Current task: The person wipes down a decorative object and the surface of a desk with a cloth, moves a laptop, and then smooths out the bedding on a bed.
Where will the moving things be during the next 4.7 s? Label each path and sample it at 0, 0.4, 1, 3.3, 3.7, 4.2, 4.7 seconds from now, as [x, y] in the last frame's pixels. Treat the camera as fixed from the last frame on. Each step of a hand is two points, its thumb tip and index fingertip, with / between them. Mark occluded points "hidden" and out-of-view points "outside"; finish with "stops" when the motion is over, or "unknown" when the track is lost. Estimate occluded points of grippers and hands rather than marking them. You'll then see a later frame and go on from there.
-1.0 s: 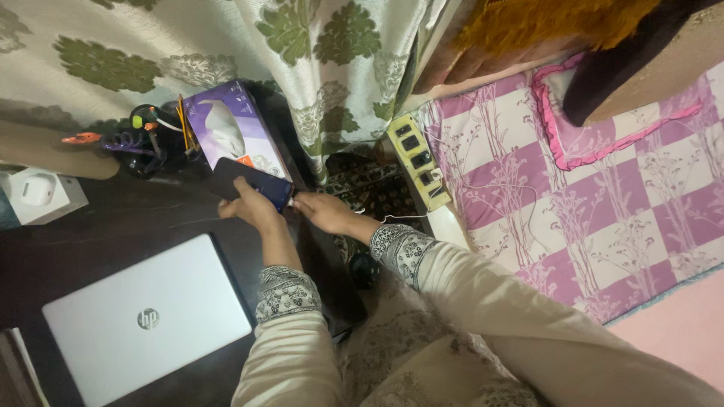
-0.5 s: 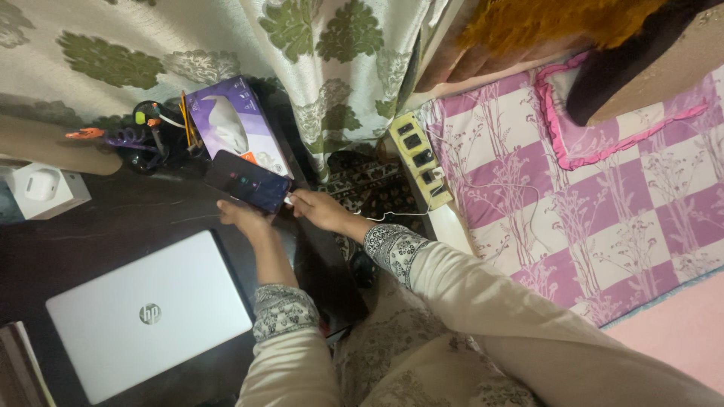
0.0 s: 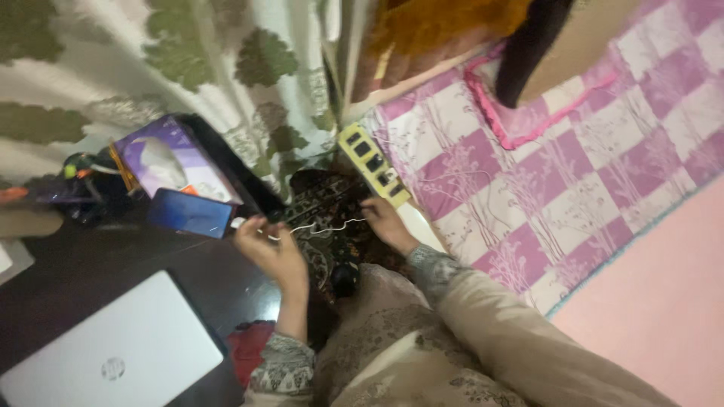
white charging cable: [322, 230] [310, 213] [310, 213] hidden hidden hidden hidden
peach bed sheet: [662, 300] [662, 300] [662, 300] [645, 395] outside outside outside
left hand: [276, 226]/[253, 222] [428, 226]/[393, 179] [543, 336]/[522, 291] [488, 351]/[481, 333] [508, 372]/[505, 353] outside outside
right hand: [366, 212]/[365, 204] [482, 247]/[487, 236] outside outside outside outside outside

